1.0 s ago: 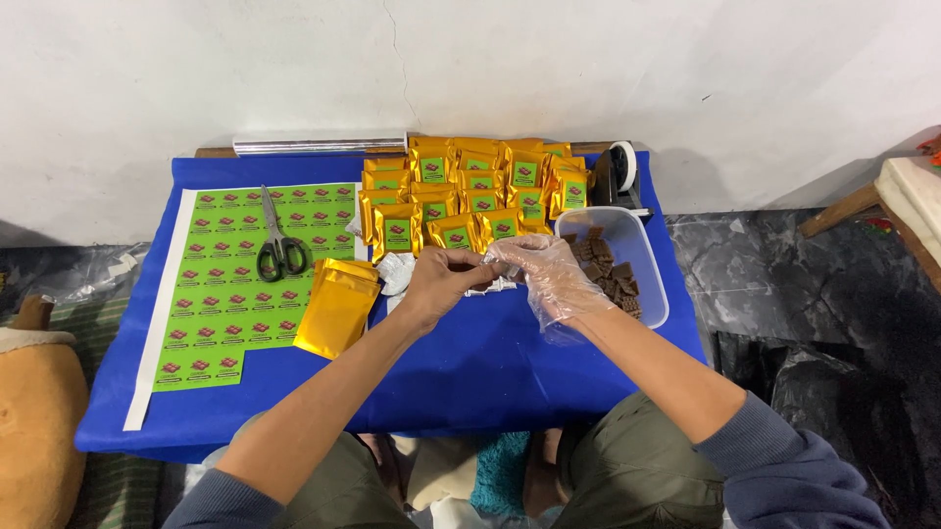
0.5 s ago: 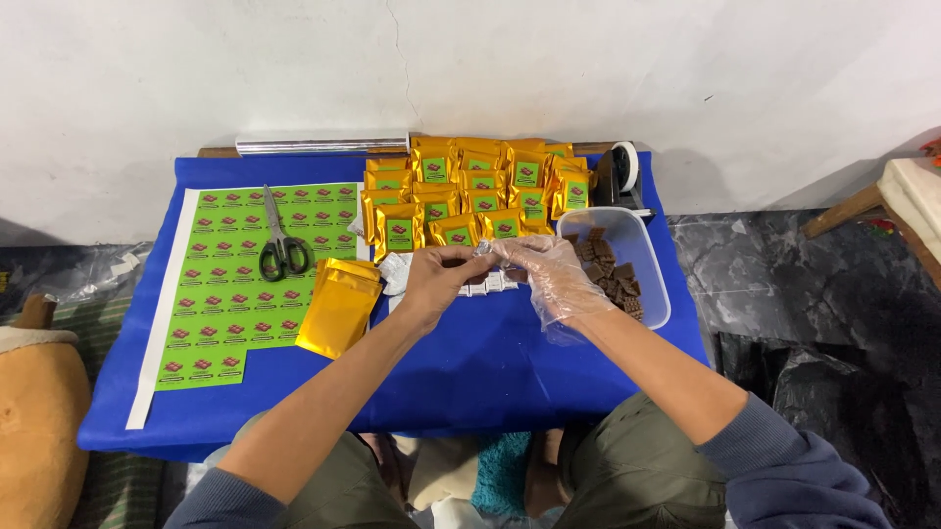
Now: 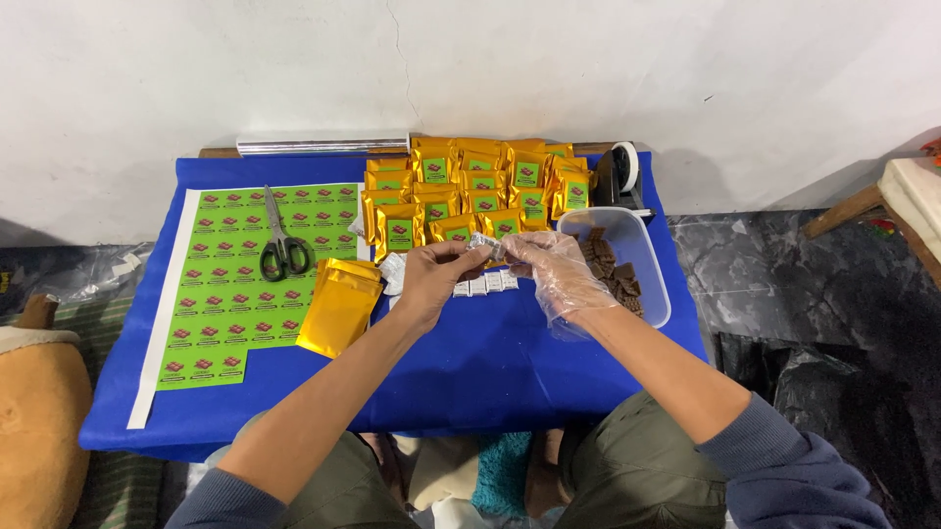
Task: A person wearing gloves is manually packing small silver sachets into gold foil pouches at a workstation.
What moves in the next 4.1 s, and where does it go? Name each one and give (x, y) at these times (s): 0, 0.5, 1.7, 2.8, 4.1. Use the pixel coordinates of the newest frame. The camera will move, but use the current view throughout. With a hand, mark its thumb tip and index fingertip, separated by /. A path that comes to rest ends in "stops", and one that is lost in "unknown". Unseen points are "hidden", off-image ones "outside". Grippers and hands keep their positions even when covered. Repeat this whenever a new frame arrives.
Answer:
small chocolate piece in silver foil: (487, 245) (487, 247) (491, 271) (481, 268) (482, 263)
left hand: (482, 251)/(481, 254) (484, 253)/(487, 255) (499, 291)/(491, 255) (493, 285)/(479, 251) (485, 280)/(479, 251)
right hand: (509, 240)/(503, 245) (501, 245)/(495, 247) (493, 266)/(497, 267) (481, 262)/(481, 262) (485, 250)/(484, 253)

